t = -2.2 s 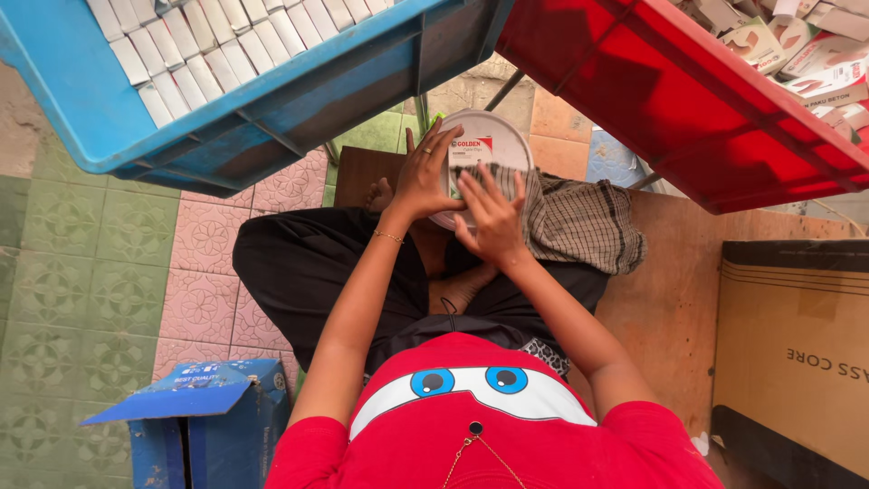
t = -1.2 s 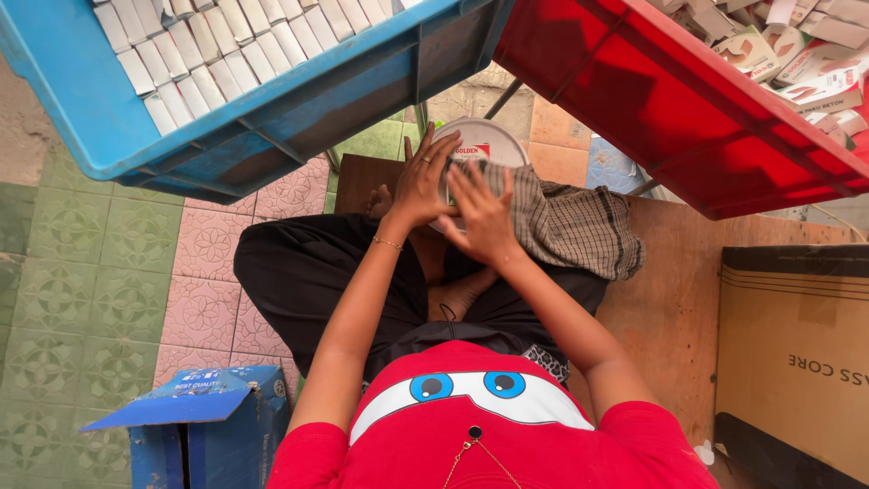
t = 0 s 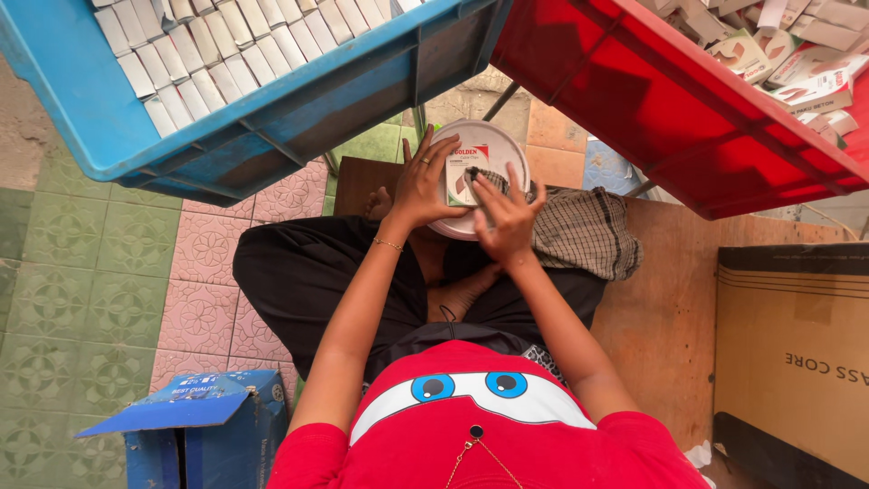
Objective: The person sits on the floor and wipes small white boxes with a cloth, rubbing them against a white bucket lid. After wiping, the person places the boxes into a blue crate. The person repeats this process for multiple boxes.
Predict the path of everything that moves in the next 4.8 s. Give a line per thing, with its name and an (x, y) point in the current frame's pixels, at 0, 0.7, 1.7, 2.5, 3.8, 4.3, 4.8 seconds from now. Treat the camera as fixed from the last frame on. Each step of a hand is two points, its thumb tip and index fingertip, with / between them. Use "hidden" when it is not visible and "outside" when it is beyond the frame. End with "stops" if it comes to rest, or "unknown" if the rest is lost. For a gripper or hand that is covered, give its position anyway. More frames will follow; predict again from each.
right hand: (475, 212)/(472, 182) (447, 194)/(456, 156) (430, 201)/(447, 160) (467, 187)/(478, 150) (481, 194)/(474, 168) (457, 207)/(455, 176) (478, 202)/(472, 175)

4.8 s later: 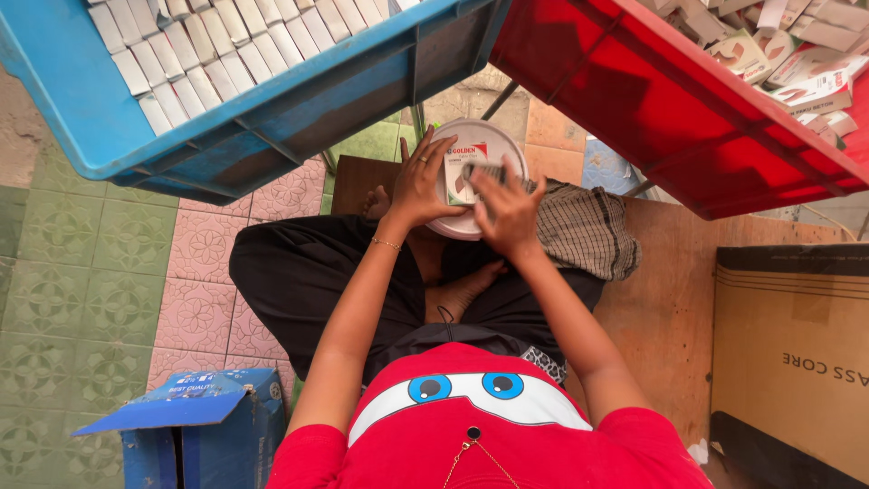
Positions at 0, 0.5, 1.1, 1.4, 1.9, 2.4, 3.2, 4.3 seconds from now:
right hand: (476, 202)/(470, 176) (473, 199)/(472, 169) (457, 216)/(462, 180) (448, 225)/(448, 193) (471, 198)/(469, 168) (448, 198)/(444, 174) (469, 216)/(458, 192) (491, 208)/(485, 198)

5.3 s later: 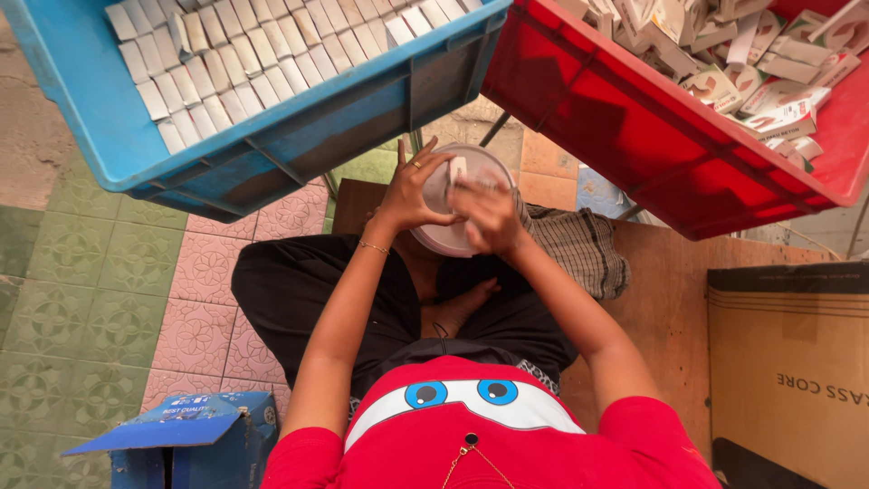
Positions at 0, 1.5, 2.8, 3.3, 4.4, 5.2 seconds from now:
left hand: (459, 223)/(455, 156) (462, 226)/(458, 158) (457, 231)/(457, 161) (458, 228)/(459, 160) (467, 223)/(467, 156) (445, 237)/(453, 168)
right hand: (465, 232)/(444, 200) (476, 212)/(455, 189) (472, 226)/(448, 191) (477, 204)/(456, 173) (470, 221)/(460, 178) (450, 223)/(438, 196)

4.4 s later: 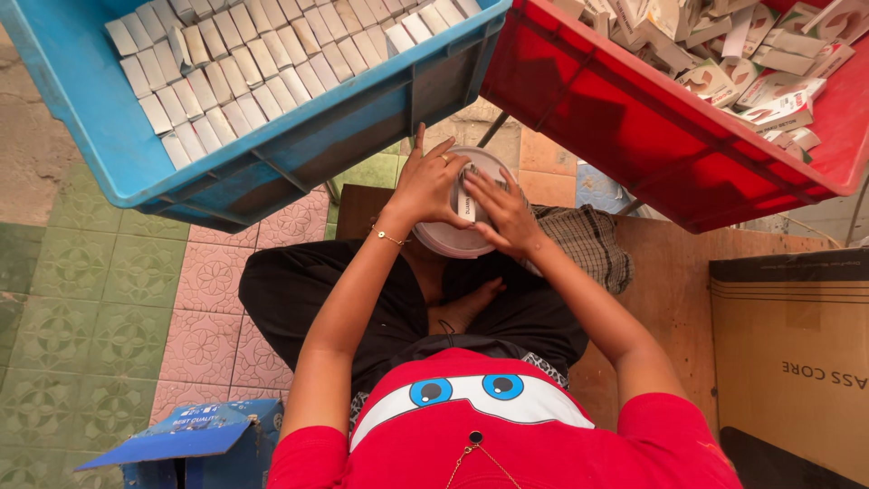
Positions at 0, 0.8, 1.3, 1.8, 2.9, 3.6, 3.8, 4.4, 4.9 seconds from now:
checkered cloth: (581, 244) (568, 240) (568, 241) (571, 242) (567, 243) (566, 242) (558, 238) stops
left hand: (470, 226)/(468, 160) (449, 241)/(454, 172) (447, 240)/(456, 169) (446, 240)/(454, 170) (449, 239)/(453, 171) (448, 238)/(452, 171) (448, 240)/(453, 171) (451, 239)/(454, 170) (451, 233)/(454, 168)
right hand: (474, 225)/(462, 182) (454, 227)/(440, 200) (452, 243)/(437, 212) (467, 209)/(454, 182) (464, 267)/(452, 233) (457, 207)/(454, 176) (444, 221)/(447, 187) (431, 223)/(438, 188) (452, 206)/(459, 172)

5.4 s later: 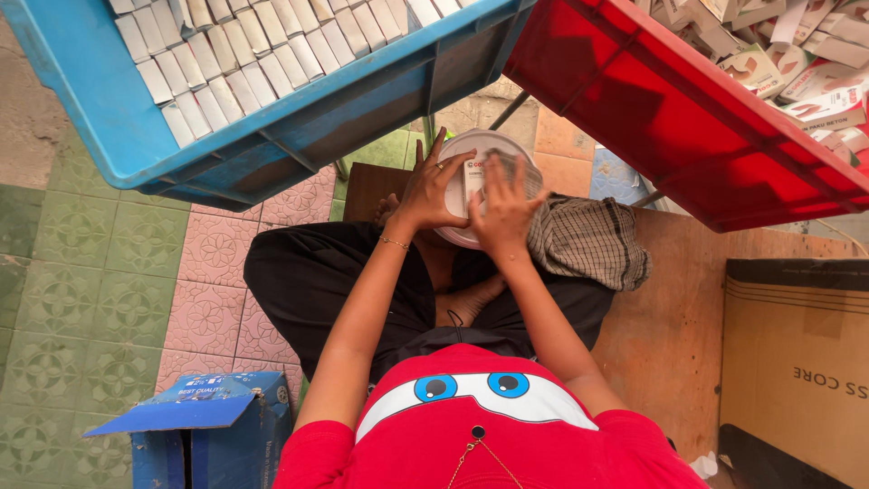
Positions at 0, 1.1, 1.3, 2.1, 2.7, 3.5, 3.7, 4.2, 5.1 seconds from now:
right hand: (473, 194)/(485, 159) (467, 241)/(467, 208) (488, 220)/(491, 187) (468, 245)/(467, 214) (496, 238)/(495, 210) (464, 209)/(466, 176) (459, 202)/(463, 166) (467, 202)/(465, 170) (465, 240)/(463, 209)

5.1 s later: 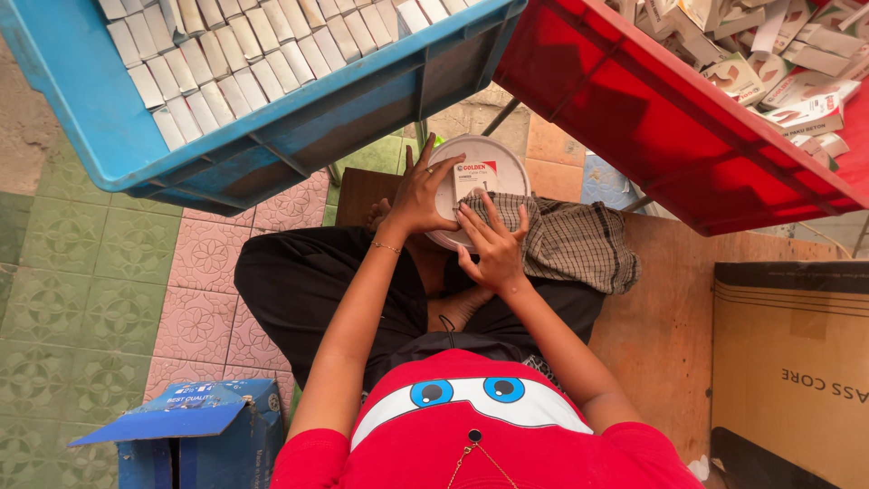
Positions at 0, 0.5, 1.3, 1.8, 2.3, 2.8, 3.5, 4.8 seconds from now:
checkered cloth: (570, 242) (588, 247) (597, 252) (586, 253) (594, 254) (588, 252) (584, 252) (567, 254)
left hand: (459, 230)/(464, 160) (460, 235)/(466, 160) (492, 232)/(494, 160) (480, 236)/(475, 163) (483, 238)/(482, 165) (478, 239)/(485, 161) (478, 237)/(478, 165) (471, 235)/(475, 163)
right hand: (457, 246)/(455, 215) (500, 208)/(499, 192) (504, 223)/(504, 196) (470, 241)/(468, 212) (487, 249)/(470, 192) (488, 239)/(465, 203) (492, 226)/(463, 197) (470, 259)/(452, 228)

